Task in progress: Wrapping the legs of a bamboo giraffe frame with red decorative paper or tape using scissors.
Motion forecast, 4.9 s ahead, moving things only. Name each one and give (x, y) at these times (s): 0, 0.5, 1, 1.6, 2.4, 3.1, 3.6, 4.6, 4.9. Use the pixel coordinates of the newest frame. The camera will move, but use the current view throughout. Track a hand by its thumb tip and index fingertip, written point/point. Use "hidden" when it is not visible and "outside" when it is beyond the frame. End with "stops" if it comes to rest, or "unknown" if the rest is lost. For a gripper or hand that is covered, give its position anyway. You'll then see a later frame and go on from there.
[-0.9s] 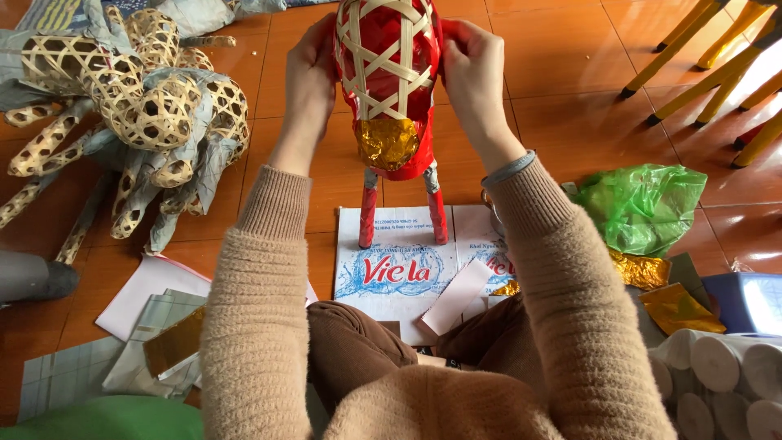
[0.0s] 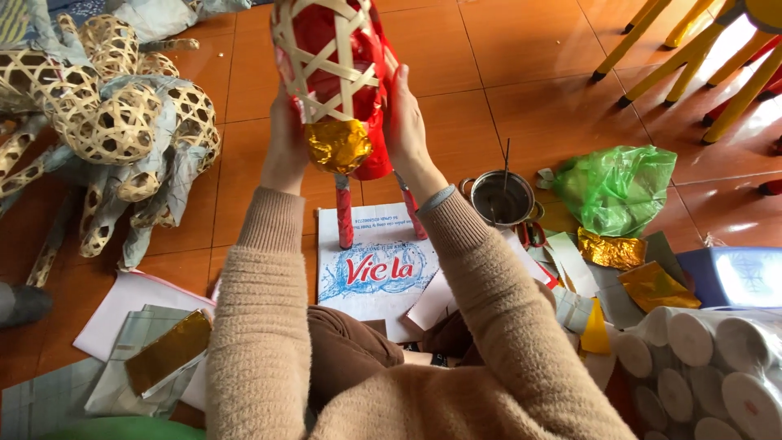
red paper strip with white back: (433, 302) (433, 302) (433, 302) (433, 302) (433, 302) (436, 226) (422, 227) (360, 247) (348, 245)
thin glue brush: hidden (491, 222) (491, 222) (491, 222) (491, 222) (483, 234) (478, 241) (411, 281) (393, 271)
left hand: (314, 83)/(311, 50) (336, 99)/(317, 53) (312, 88)/(301, 45) (280, 79)/(281, 38) (420, 314)/(410, 306) (411, 322)/(411, 315) (394, 315)/(394, 312) (401, 314)/(395, 308) (401, 316)/(397, 313)
right hand: (407, 68)/(376, 45) (402, 94)/(392, 40) (374, 94)/(382, 48) (381, 119)/(386, 74) (427, 307)/(418, 292) (502, 262)/(503, 248) (478, 269)/(478, 266) (439, 302)/(432, 295) (424, 290)/(415, 284)

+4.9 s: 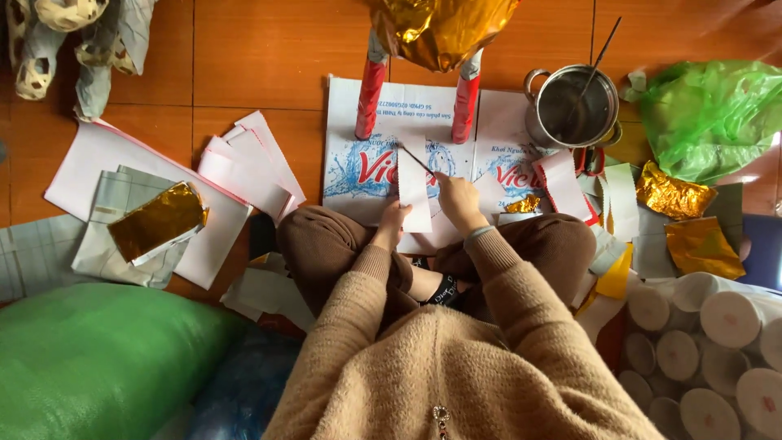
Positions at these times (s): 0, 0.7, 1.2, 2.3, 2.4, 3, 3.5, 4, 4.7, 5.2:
red paper strip with white back: (413, 186) (399, 156) (401, 165) (428, 215) (437, 229) (546, 429) outside outside outside outside
thin glue brush: (419, 163) (419, 226) (423, 156) (509, 191) (537, 176) (579, 221) stops
left hand: (412, 202)/(407, 198) (403, 191)/(400, 197) (403, 192)/(397, 196) (405, 197)/(401, 204) (406, 196)/(408, 202) (412, 190)/(420, 195) (409, 215)/(399, 192) (334, 205)/(339, 201) unknown
right hand: (445, 182)/(435, 173) (451, 254)/(444, 246) (445, 191)/(435, 174) (499, 200)/(498, 184) (534, 188)/(535, 178) (434, 224)/(434, 222) (448, 206)/(454, 206) (535, 173)/(531, 173) unknown

